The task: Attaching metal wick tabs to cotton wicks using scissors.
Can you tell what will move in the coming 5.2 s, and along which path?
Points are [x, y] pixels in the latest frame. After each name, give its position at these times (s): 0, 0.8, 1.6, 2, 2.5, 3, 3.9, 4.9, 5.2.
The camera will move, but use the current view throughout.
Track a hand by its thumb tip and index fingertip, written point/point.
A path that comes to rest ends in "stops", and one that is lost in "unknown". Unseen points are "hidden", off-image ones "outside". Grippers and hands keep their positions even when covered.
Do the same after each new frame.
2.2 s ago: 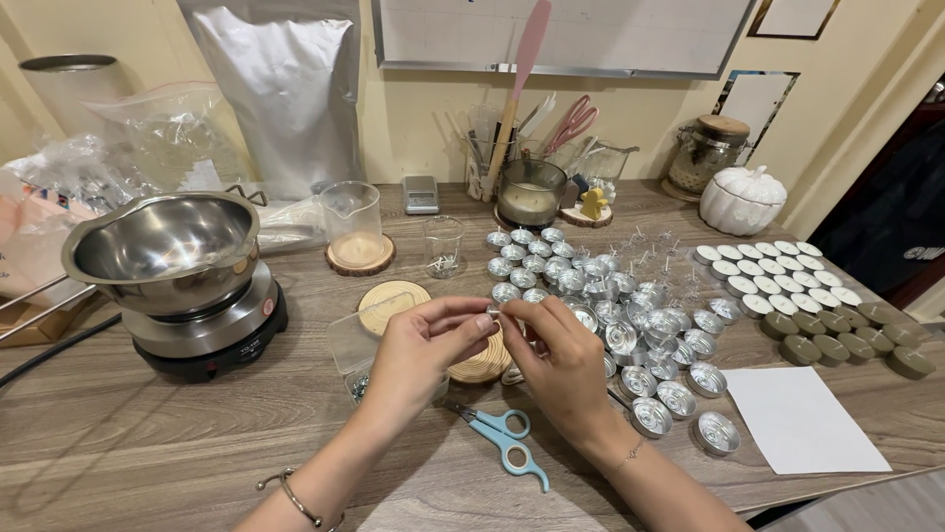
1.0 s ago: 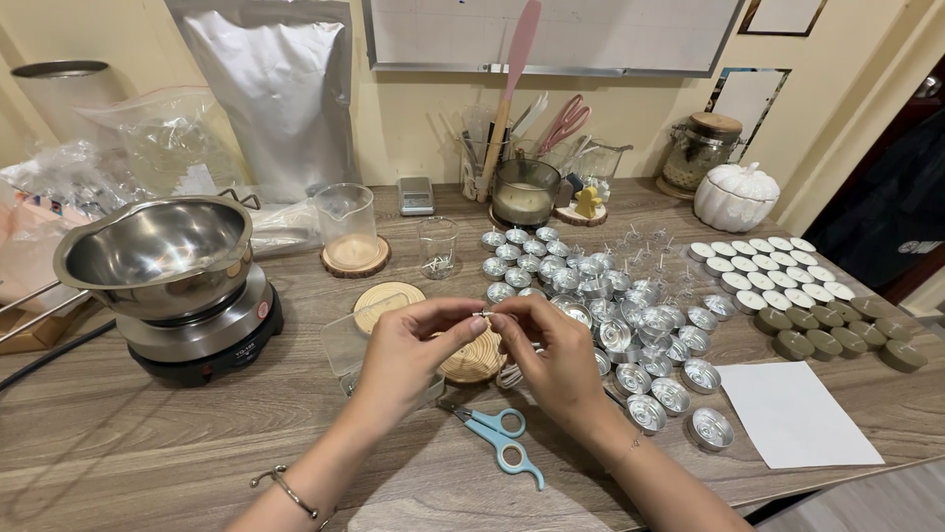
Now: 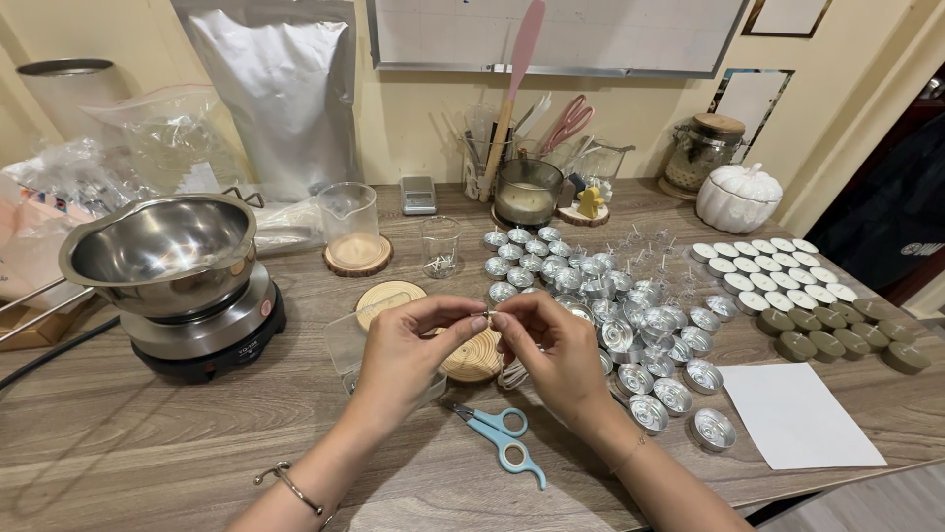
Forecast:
light blue scissors: [498, 434] [490, 432] [508, 402] [505, 377] [505, 384] [504, 383] [499, 445] stops
long white cotton wick: [511, 369] [492, 368] [496, 316] [504, 320] [506, 323] [502, 318] [475, 368] [500, 382] [501, 380]
small metal wick tab: [487, 313] [472, 304] [473, 303] [479, 309] [483, 312] [482, 313] [455, 295] [474, 321] [470, 319]
left hand: [480, 325]/[484, 309] [467, 313]/[471, 302] [465, 313]/[469, 306] [471, 317]/[475, 312] [474, 323]/[479, 319] [473, 323]/[474, 319] [449, 302]/[456, 296] [469, 326]/[482, 334] [468, 327]/[479, 333]
right hand: [499, 322]/[497, 318] [519, 459]/[498, 426] [512, 426]/[497, 380] [510, 397]/[486, 364] [502, 396]/[474, 354] [502, 400]/[475, 363] [521, 446]/[504, 419] [492, 333]/[483, 324] [485, 330]/[479, 322]

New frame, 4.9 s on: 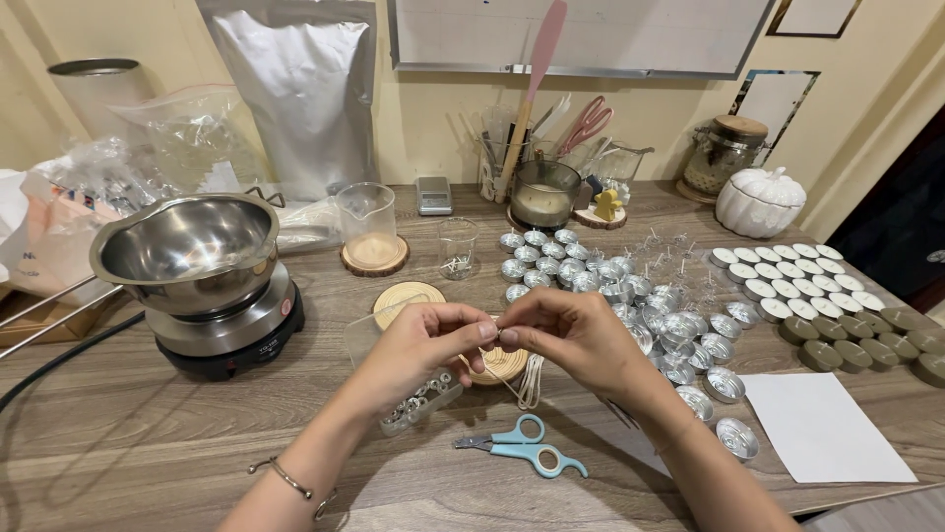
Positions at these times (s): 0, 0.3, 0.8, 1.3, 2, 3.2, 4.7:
left hand: [487, 328]/[499, 336] [486, 328]/[496, 334] [448, 333]/[444, 333] [433, 327]/[433, 318] [436, 353]/[431, 359] [459, 354]/[450, 352] [483, 304]/[497, 307]
right hand: [510, 335]/[500, 326] [502, 332]/[495, 323] [502, 333]/[505, 331] [516, 315]/[499, 314] [520, 315]/[505, 315] [515, 322]/[507, 324] [511, 314]/[503, 310]

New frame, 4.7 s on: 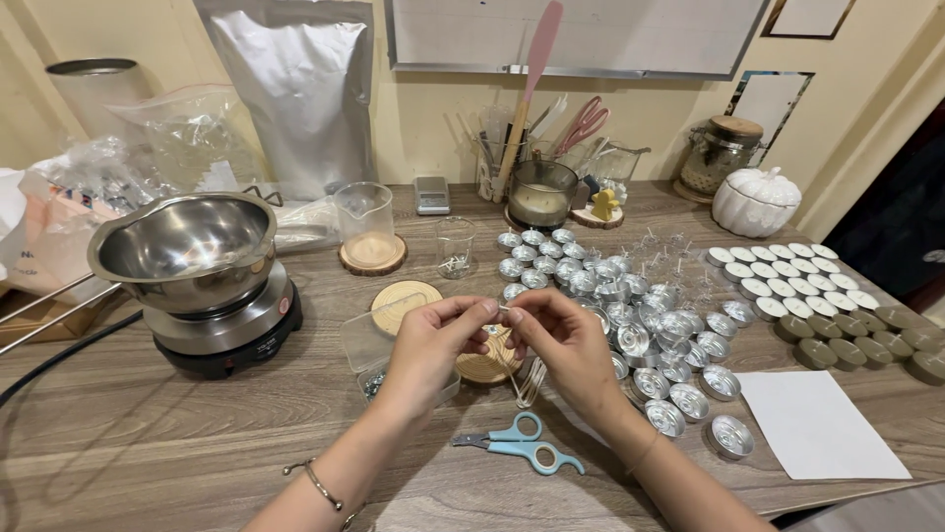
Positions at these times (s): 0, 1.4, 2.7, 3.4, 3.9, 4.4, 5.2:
light blue scissors: [518, 445] [518, 445] [518, 445] [518, 445] [518, 445] [530, 460] [547, 453]
long white cotton wick: [524, 378] [524, 388] [541, 372] [516, 329] [511, 339] [511, 380] [509, 373]
small metal wick tab: [499, 309] [489, 312] [497, 321] [496, 324] [484, 313] [475, 308] [474, 309]
left hand: [486, 306]/[500, 309] [480, 316]/[484, 308] [494, 328]/[496, 316] [496, 331]/[497, 320] [483, 323]/[483, 310] [474, 314]/[477, 306] [471, 313]/[471, 309]
right hand: [514, 315]/[506, 312] [500, 317]/[492, 311] [510, 327]/[506, 323] [509, 331]/[505, 323] [524, 368]/[526, 357] [556, 469]/[514, 439] [578, 470]/[544, 431]

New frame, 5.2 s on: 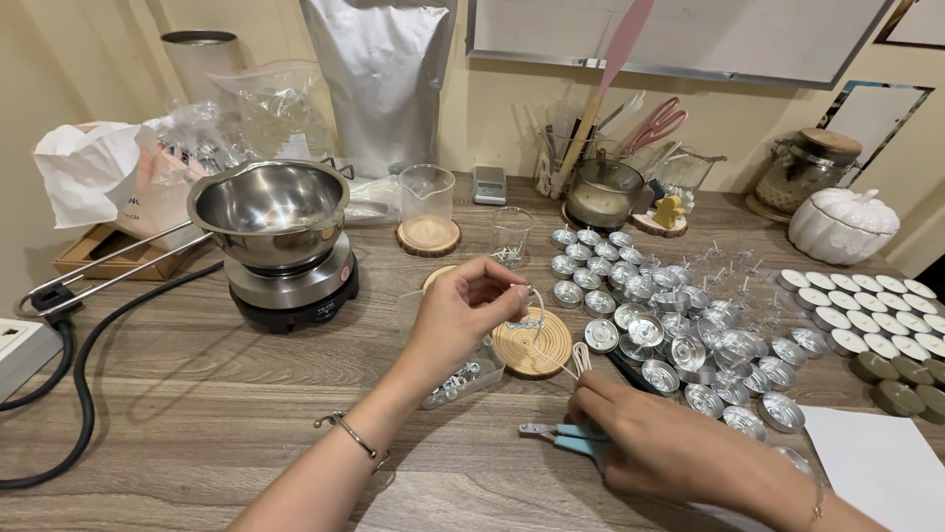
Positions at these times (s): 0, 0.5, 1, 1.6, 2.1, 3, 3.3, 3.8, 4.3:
light blue scissors: [582, 440] [568, 419] [566, 416] [567, 366] [565, 361] [566, 406] [586, 373] [572, 431] [567, 436]
long white cotton wick: [554, 355] [553, 356] [552, 359] [549, 308] [549, 318] [537, 347] [558, 370] stops
small metal wick tab: [526, 288] [525, 287] [528, 292] [539, 290] [548, 302] [526, 284] hidden hidden hidden
left hand: [523, 292]/[522, 288] [522, 291]/[523, 290] [525, 296]/[526, 295] [528, 295]/[536, 289] [544, 309]/[549, 298] [519, 284]/[520, 281] [510, 325]/[508, 310] [485, 333]/[485, 323] [466, 338]/[470, 339]
right hand: [612, 464]/[581, 421] [594, 444]/[564, 397] [612, 436]/[569, 383] [576, 386]/[530, 383] [565, 371]/[530, 361] [570, 429]/[545, 379] [584, 399]/[583, 352] [587, 457]/[576, 415] [575, 426]/[576, 421]

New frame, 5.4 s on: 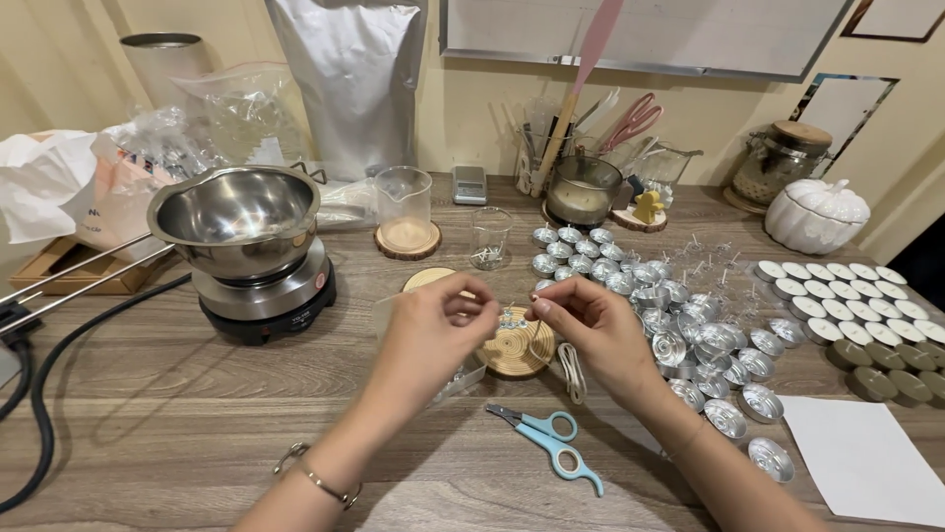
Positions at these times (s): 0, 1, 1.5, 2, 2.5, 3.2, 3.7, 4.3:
long white cotton wick: [563, 365] [534, 336] [532, 322] [532, 315] stops
small metal wick tab: [495, 304] [522, 317] [523, 317] [526, 312] [521, 309] [523, 317] [525, 310] [520, 310]
left hand: [489, 310]/[490, 304] [517, 326]/[521, 307] [517, 324]/[522, 306] [520, 324]/[521, 309] [520, 320]/[524, 302] [521, 328]/[526, 308] [519, 320]/[523, 304] [516, 321]/[520, 302]
right hand: [543, 306]/[535, 304] [529, 330]/[538, 320] stops

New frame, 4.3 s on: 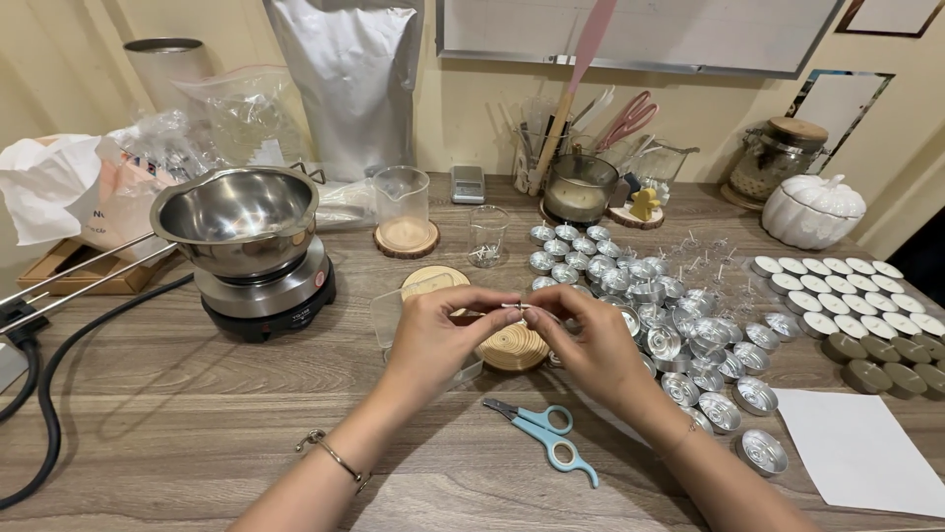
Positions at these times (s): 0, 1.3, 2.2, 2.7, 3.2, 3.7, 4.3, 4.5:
light blue scissors: [542, 432] [542, 432] [550, 443] [546, 442] [528, 369] [531, 355] [530, 362] [535, 369]
long white cotton wick: [524, 307] [551, 355] [576, 339] [575, 338] [524, 287] [527, 291] [537, 298] [538, 299]
small metal wick tab: [517, 306] [518, 309] [501, 295] [499, 292] [492, 284] [498, 288] [504, 297] [507, 301]
left hand: [513, 317]/[517, 298] [507, 316]/[513, 301] [497, 301]/[502, 294] [498, 300]/[503, 293] [487, 289]/[492, 285] [491, 294]/[497, 288] [501, 305]/[505, 301] [500, 306]/[504, 301]
right hand: [528, 319]/[524, 308] [528, 320]/[524, 311] [582, 460]/[545, 420] [554, 465]/[530, 420] [527, 383]/[509, 326] [531, 372]/[508, 323] [529, 380]/[500, 321] [533, 383]/[500, 324]

